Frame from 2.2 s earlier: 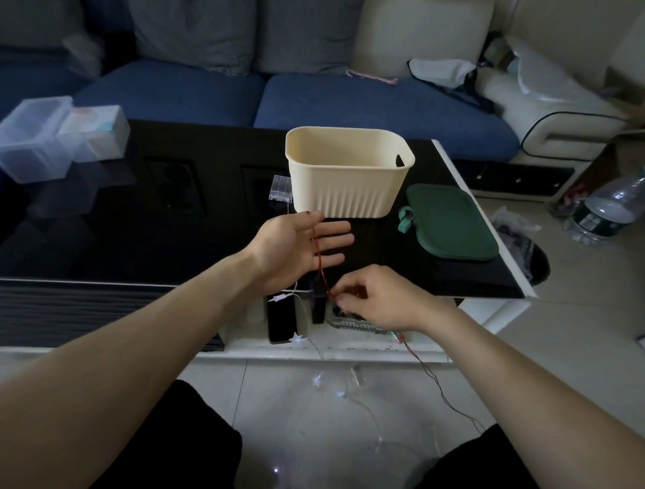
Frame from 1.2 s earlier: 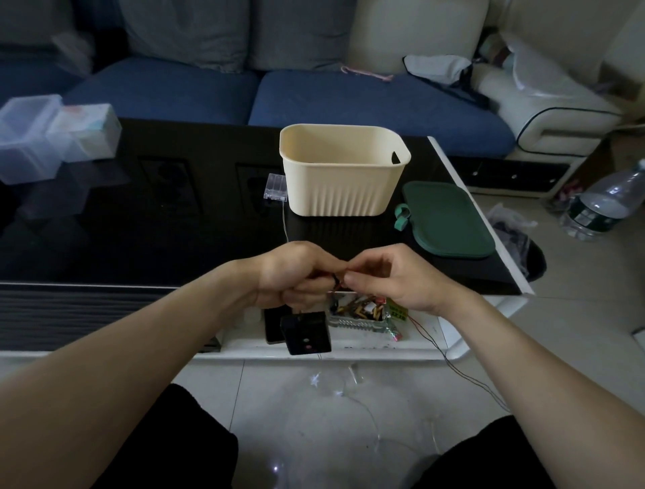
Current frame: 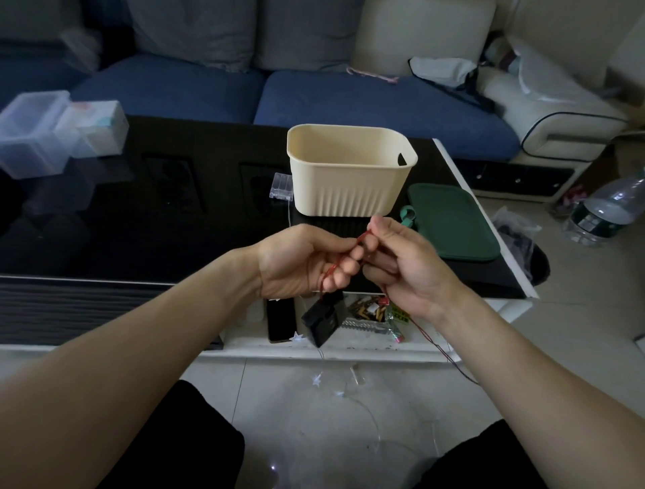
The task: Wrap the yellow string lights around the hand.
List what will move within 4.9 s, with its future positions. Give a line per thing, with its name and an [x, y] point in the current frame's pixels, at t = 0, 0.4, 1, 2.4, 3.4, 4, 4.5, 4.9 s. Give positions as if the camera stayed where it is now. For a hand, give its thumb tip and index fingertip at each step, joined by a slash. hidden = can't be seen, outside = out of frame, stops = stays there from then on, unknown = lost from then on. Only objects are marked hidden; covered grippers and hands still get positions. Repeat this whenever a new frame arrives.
yellow gourd string lights with red wire and solar panel: [331, 274] [343, 274] [322, 241] [325, 296] [332, 254] [317, 247] [323, 299] [335, 296]
left hand: [357, 244]/[364, 258] [347, 228]/[373, 249] [330, 209]/[346, 206] [366, 262]/[357, 291] [323, 212]/[336, 224] [322, 203]/[348, 220] [360, 240]/[369, 298] [369, 279]/[360, 324]
right hand: [372, 220]/[372, 242] [364, 228]/[354, 240] [367, 255]/[367, 284] [360, 299]/[370, 306] [388, 256]/[394, 277] [332, 294]/[318, 285] [329, 293]/[360, 268] [358, 296]/[351, 279]

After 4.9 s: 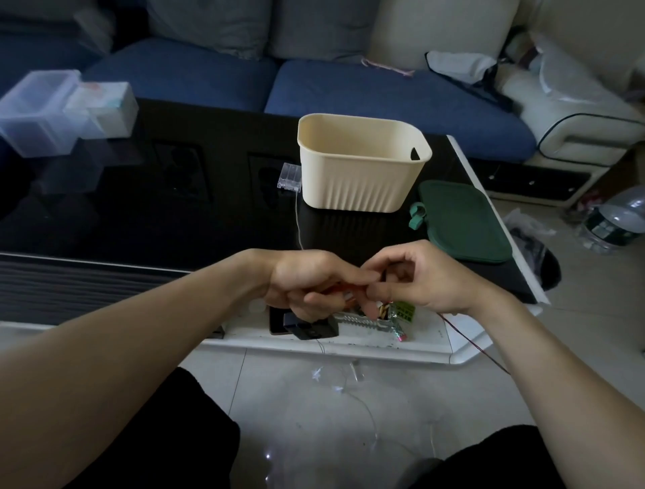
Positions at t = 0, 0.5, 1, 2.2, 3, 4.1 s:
yellow gourd string lights with red wire and solar panel: [341, 290] [347, 282] [315, 245] [335, 288] [347, 291] [331, 258]
left hand: [376, 275]/[365, 321] [353, 249]/[370, 281] [320, 194]/[346, 207] [355, 277]/[361, 317] [360, 271]/[353, 291] [352, 232]/[364, 227]
right hand: [365, 292]/[357, 275] [372, 261]/[377, 281] [375, 274]/[373, 289] [352, 299]/[337, 256] [372, 262]/[380, 267] [375, 284]/[360, 293]

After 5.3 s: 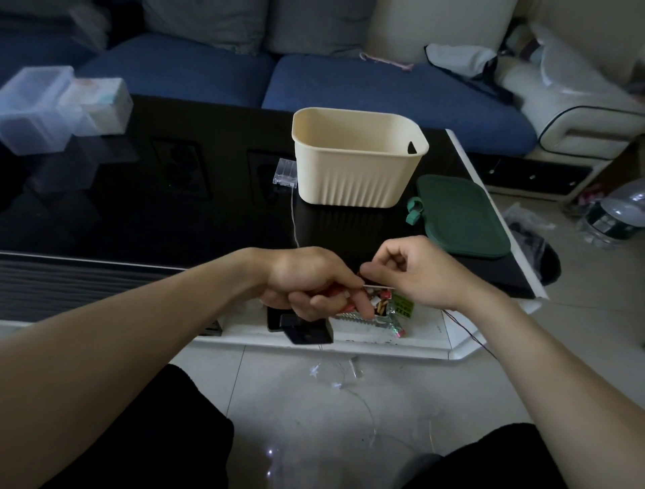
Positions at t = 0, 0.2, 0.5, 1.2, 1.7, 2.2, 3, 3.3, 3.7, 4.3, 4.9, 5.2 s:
yellow gourd string lights with red wire and solar panel: [335, 293] [339, 291] [330, 239] [326, 280] [336, 288] [341, 237] [332, 267] [324, 288] [329, 297] [320, 237] [331, 267] [325, 309]
left hand: [358, 281]/[364, 318] [358, 262]/[363, 288] [323, 202]/[344, 211] [358, 233]/[370, 272] [366, 267]/[373, 314] [333, 206]/[338, 223] [354, 224]/[358, 250] [358, 244]/[360, 295] [355, 282]/[356, 321] [325, 191]/[360, 217] [351, 227]/[365, 270] [377, 268]/[378, 312]
right hand: [359, 267]/[369, 275] [360, 257]/[372, 277] [379, 257]/[381, 281] [337, 270]/[326, 280] [359, 281]/[369, 274] [383, 264]/[388, 292] [328, 292]/[317, 299] [333, 286]/[333, 293] [349, 300]/[367, 294] [365, 273]/[362, 294] [327, 294]/[328, 311] [327, 314]/[352, 303]

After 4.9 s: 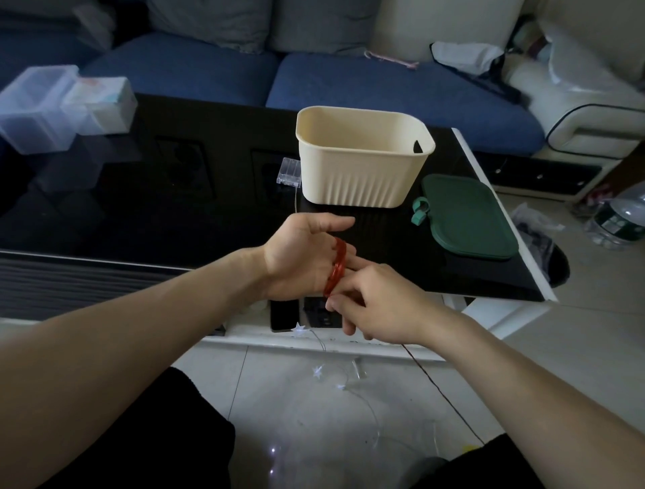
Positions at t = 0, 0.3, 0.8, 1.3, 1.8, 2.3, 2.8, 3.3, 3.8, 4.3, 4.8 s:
yellow gourd string lights with red wire and solar panel: [336, 268] [329, 311] [344, 296] [340, 295] [347, 244] [324, 241] [333, 282] [348, 289] [359, 245] [338, 233] [344, 267]
left hand: [356, 228]/[370, 271] [383, 270]/[383, 315] [369, 285]/[368, 328] [343, 299]/[364, 316] [346, 230]/[374, 241] [321, 204]/[340, 211] [357, 266]/[355, 277] [373, 254]/[366, 311] [356, 215]/[344, 241] [340, 178]/[371, 206] [381, 236]/[370, 282]
right hand: [331, 295]/[332, 313] [331, 317]/[356, 306] [380, 278]/[393, 278] [377, 253]/[394, 258] [383, 267]/[390, 294] [362, 297]/[343, 304] [336, 285]/[328, 293] [357, 285]/[374, 279] [393, 248]/[397, 276] [363, 278]/[366, 303] [338, 290]/[338, 308]

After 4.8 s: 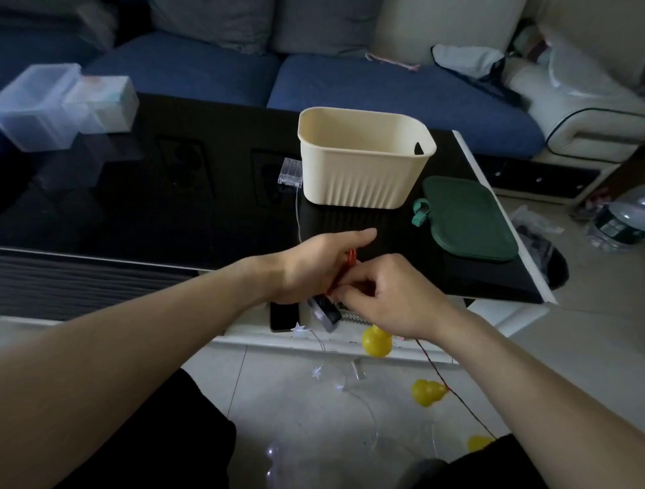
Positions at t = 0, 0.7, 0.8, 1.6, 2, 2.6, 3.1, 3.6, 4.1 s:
yellow gourd string lights with red wire and solar panel: [345, 267] [363, 288] [368, 289] [355, 264] [343, 257] [349, 289] [351, 271] [343, 282] [355, 284]
left hand: [382, 236]/[371, 282] [366, 301]/[341, 321] [364, 296]/[352, 320] [353, 234]/[340, 253] [342, 214]/[346, 235] [354, 263]/[338, 278] [360, 243]/[359, 266] [362, 257]/[348, 279] [374, 238]/[375, 265]
right hand: [339, 290]/[339, 308] [362, 306]/[362, 295] [362, 306]/[361, 289] [378, 268]/[380, 278] [352, 271]/[356, 281] [347, 279]/[338, 265] [365, 248]/[361, 255] [358, 267]/[355, 273] [359, 251]/[365, 260]

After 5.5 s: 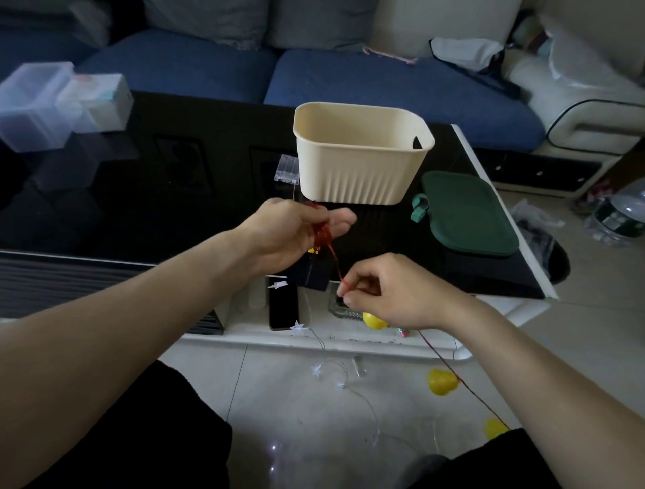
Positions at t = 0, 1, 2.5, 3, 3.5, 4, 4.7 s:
yellow gourd string lights with red wire and solar panel: [324, 240] [353, 305] [336, 281] [346, 316] [344, 292] [359, 297] [339, 261]
left hand: [330, 216]/[340, 214] [366, 260]/[345, 282] [355, 245]/[365, 251] [360, 262]/[348, 288] [344, 239]/[346, 268] [370, 244]/[363, 300] [320, 208]/[316, 226]
right hand: [343, 292]/[339, 296] [363, 297]/[355, 272] [349, 268]/[372, 277] [338, 294]/[367, 276] [382, 296]/[373, 292] [372, 260]/[365, 264] [394, 270]/[398, 292]

